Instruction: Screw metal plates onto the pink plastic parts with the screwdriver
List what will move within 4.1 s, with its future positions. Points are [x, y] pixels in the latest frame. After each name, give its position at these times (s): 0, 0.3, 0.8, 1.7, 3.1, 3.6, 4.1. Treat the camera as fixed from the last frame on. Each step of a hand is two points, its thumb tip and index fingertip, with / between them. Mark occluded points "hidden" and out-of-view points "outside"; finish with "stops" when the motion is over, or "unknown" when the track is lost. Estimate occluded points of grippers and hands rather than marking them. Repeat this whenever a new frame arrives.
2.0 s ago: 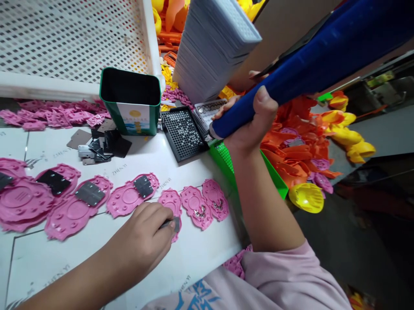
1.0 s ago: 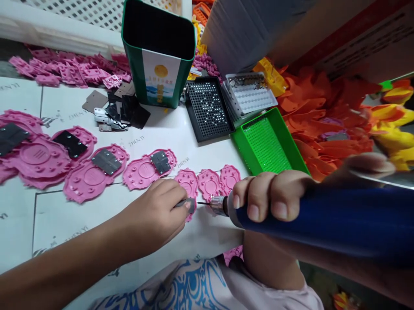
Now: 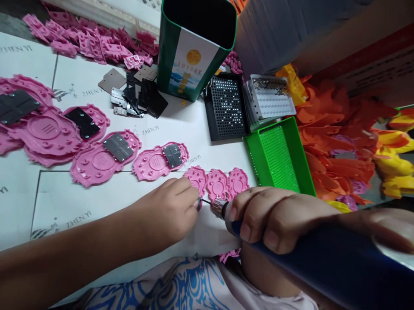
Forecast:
blue electric screwdriver: [320, 250] hidden outside outside [330, 199] [308, 218] hidden
pink plastic part with gray plate: [195, 188] [193, 188] [198, 198] [197, 209] [195, 193] stops
left hand: [189, 208]/[184, 219] [193, 207]/[183, 215] [189, 213]/[209, 213] [192, 220]/[199, 196] [191, 199]/[196, 194] [192, 199]/[193, 196] [191, 200]/[192, 198]

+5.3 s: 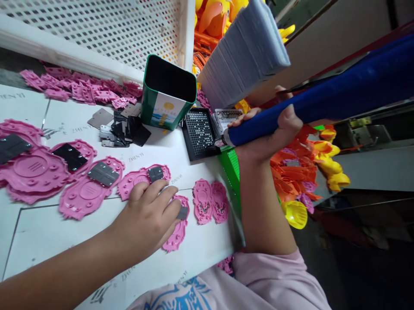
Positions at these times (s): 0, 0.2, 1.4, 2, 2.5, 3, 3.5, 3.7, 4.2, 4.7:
blue electric screwdriver: [320, 99] [331, 97] [261, 211] [262, 233] [321, 122] [312, 93] [323, 110] [307, 179] [272, 216] [258, 233]
right hand: [292, 105]/[271, 98] [290, 106]/[270, 99] [307, 240]/[272, 181] [271, 281]/[231, 227] [315, 118]/[296, 95] [280, 102]/[263, 95] [325, 103]/[298, 81] [409, 191]/[333, 132] [291, 228]/[285, 182] [279, 211]/[242, 241]

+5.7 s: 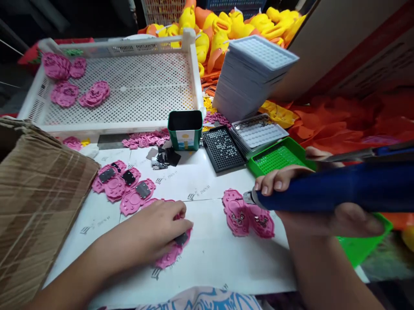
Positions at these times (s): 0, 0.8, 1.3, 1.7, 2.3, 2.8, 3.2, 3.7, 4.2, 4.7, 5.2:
blue electric screwdriver: [333, 189] outside outside outside outside outside outside outside outside [354, 170] [347, 170]
pink plastic part with gray plate: [172, 246] [149, 206] [153, 202] stops
pink plastic part: [235, 213] [235, 213] [235, 213] [235, 213] [235, 213] [235, 213] [235, 213] [238, 205] [227, 206] stops
black metal plate: hidden hidden hidden [211, 175] [245, 211] [241, 202] [248, 213] [249, 215] [231, 214] stops
pink plastic part with screwed-on plate: [152, 205] [164, 200] [170, 196] stops
left hand: [171, 230]/[187, 230] [150, 200]/[163, 186] [174, 161]/[177, 159] [205, 174]/[215, 176] [248, 206]/[255, 202] [244, 202]/[243, 188] [247, 219]/[245, 208] [248, 222]/[251, 220] [226, 219]/[236, 219] [228, 219]/[237, 217] [231, 220]/[239, 219]
right hand: [351, 209]/[321, 154] [366, 205]/[331, 157] [359, 195]/[328, 154] [369, 189]/[317, 179] [385, 186]/[323, 178] [393, 185]/[337, 169] [388, 182]/[340, 156] [384, 184]/[332, 169] [368, 183]/[329, 175] [373, 130]/[323, 180] [373, 135]/[324, 179]

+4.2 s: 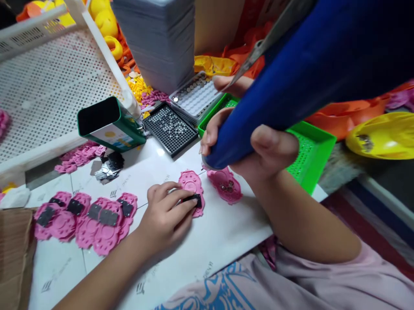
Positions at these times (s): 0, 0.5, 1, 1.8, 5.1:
blue electric screwdriver: hidden [234, 115] [227, 120] [224, 121] hidden

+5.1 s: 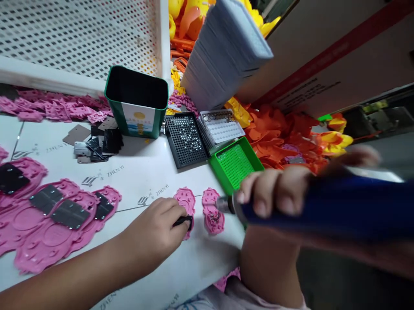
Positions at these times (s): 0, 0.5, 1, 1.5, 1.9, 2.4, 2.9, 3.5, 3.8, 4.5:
blue electric screwdriver: hidden [329, 94] [328, 93] [334, 119] [286, 205] [273, 211] [284, 216] [324, 94] [317, 93] [319, 90]
pink plastic part: [184, 209] [178, 206] [178, 204] [180, 204] [180, 204] [181, 205] [180, 203] [182, 219] stops
black metal plate: [184, 221] [180, 215] [180, 215] [181, 215] [181, 215] [182, 214] [181, 214] [189, 223] [188, 221] [187, 214]
left hand: [187, 225]/[188, 228] [179, 218]/[181, 224] [179, 217]/[182, 222] [181, 218]/[184, 221] [179, 220]/[184, 221] [179, 219]/[182, 222] [183, 217]/[177, 225] [173, 237]/[187, 224] [171, 234]/[181, 227] [178, 226]/[187, 221]

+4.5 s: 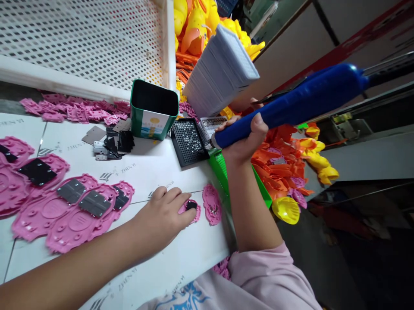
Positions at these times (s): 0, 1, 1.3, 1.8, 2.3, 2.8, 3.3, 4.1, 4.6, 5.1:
blue electric screwdriver: [291, 108] [271, 176] [264, 178] [260, 188] [281, 175] [286, 104] [287, 100] [271, 182] [265, 184] [252, 196]
pink plastic part: [190, 211] [186, 202] [187, 203] [187, 203] [188, 205] [187, 215] stops
left hand: [184, 217]/[192, 212] [186, 212]/[189, 204] [186, 214]/[188, 206] [186, 212]/[188, 207] [190, 223]/[189, 207] [186, 210]/[188, 197] [182, 210]/[185, 198] [181, 208]/[180, 203] stops
right hand: [258, 115]/[247, 110] [283, 188]/[260, 157] [284, 191]/[257, 171] [280, 203]/[258, 171] [279, 192]/[246, 173] [254, 115]/[244, 108] [250, 115]/[241, 102] [283, 195]/[256, 176] [275, 198]/[251, 177] [266, 218]/[247, 169]

